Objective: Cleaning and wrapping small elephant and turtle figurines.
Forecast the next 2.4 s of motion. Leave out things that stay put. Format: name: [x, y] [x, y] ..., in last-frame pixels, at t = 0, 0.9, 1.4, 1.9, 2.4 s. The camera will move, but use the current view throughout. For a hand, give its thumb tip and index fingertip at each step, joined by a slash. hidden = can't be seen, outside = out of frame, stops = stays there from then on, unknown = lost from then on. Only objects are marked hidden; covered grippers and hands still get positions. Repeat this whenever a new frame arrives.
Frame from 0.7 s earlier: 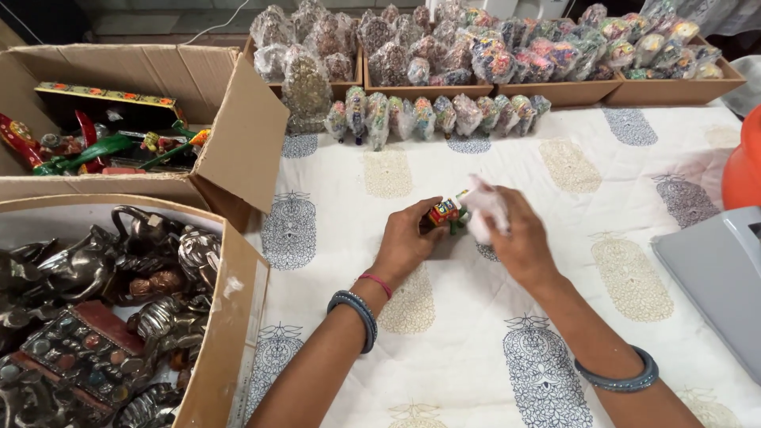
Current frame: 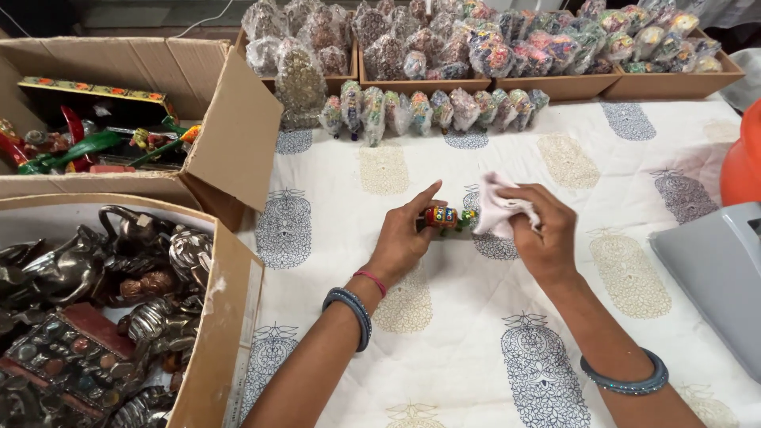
small colorful painted figurine: [447, 219] [447, 230] [438, 239] hidden hidden
pale pink cloth: [499, 207] [460, 212] [454, 225] [441, 231] [439, 229]
left hand: [433, 231]/[441, 181] [433, 231]/[429, 188] [428, 226]/[436, 212] [423, 223]/[433, 197] [436, 227]/[442, 191]
right hand: [516, 212]/[501, 195] [461, 227]/[458, 207] [461, 237]/[453, 210] [459, 247]/[440, 220] [457, 250]/[434, 203]

